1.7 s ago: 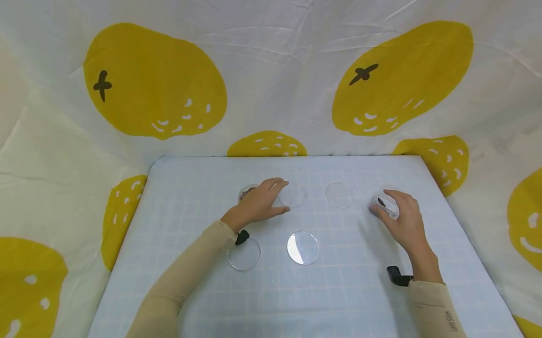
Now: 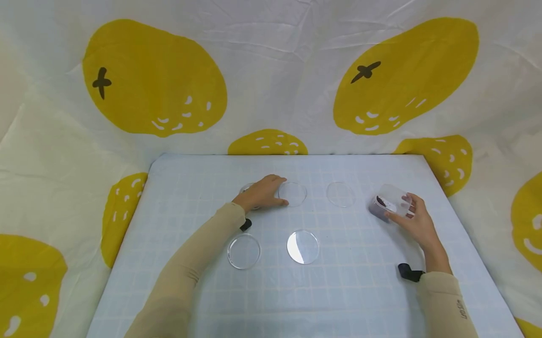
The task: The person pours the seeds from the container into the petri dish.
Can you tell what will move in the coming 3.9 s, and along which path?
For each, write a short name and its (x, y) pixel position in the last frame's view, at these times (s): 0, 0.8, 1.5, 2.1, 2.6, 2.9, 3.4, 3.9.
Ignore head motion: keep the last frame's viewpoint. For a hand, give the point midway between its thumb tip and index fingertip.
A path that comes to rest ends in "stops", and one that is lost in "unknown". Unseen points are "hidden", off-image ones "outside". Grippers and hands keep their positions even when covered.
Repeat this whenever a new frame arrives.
clear plastic seed container: (390, 203) (374, 194) (344, 186) (330, 182) (320, 179) (316, 179) (312, 180) (308, 180)
right hand: (400, 204) (381, 195) (348, 186) (333, 181) (324, 179) (320, 179) (316, 180) (311, 179)

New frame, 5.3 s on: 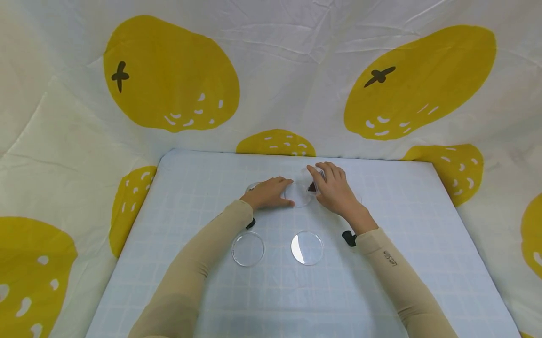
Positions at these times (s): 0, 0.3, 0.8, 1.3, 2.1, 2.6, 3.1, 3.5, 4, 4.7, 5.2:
clear plastic seed container: (310, 182) (309, 182) (309, 182) (308, 182) (308, 181) (309, 181) (315, 180) (318, 179) (325, 178) (344, 180) (368, 187)
right hand: (313, 181) (313, 181) (313, 180) (312, 179) (312, 180) (313, 179) (318, 180) (321, 178) (328, 178) (350, 179) (376, 187)

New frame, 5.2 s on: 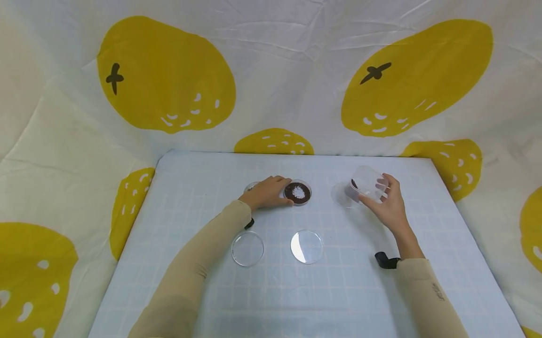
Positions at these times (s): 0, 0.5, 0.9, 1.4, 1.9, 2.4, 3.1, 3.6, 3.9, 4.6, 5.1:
clear plastic seed container: (365, 185) (387, 193) (401, 200) (401, 202) stops
right hand: (374, 185) (397, 193) (411, 200) unknown

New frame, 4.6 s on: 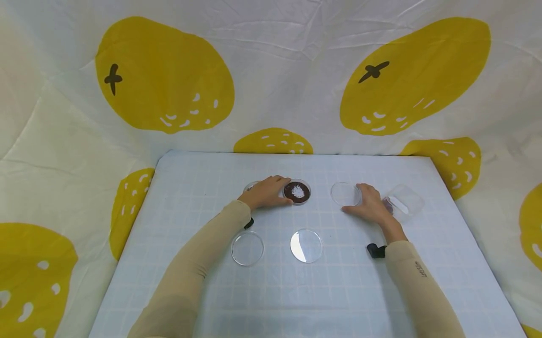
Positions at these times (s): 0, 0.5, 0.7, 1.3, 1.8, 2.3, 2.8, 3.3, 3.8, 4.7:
clear petri dish lid: (344, 194) (344, 193) (344, 194) (336, 195) (326, 196) (325, 194) (323, 190) (315, 186) (305, 186) (298, 188)
right hand: (351, 197) (351, 198) (351, 198) (343, 196) (331, 195) (327, 192) (321, 188) (311, 185) (301, 184) (295, 187)

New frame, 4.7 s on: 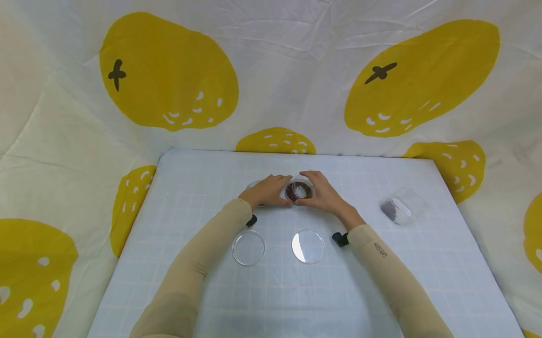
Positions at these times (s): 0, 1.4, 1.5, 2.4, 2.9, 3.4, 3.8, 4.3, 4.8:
left hand: (292, 191) (287, 194) (287, 194) (286, 193) (278, 201) (260, 221) (246, 234) (241, 247) (240, 251)
right hand: (297, 188) (293, 192) (293, 192) (299, 192) (317, 193) (339, 203) (361, 202) (409, 194) (418, 209)

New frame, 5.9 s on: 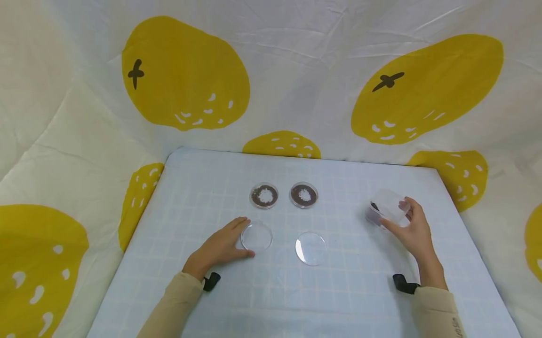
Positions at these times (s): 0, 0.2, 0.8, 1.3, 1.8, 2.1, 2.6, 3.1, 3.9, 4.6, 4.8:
clear plastic seed container: (388, 208) (376, 205) (334, 204) (315, 204) (299, 207) (288, 212) (275, 218) (268, 222) stops
right hand: (397, 208) (382, 205) (340, 205) (319, 207) (302, 210) (292, 215) (279, 220) (273, 223) stops

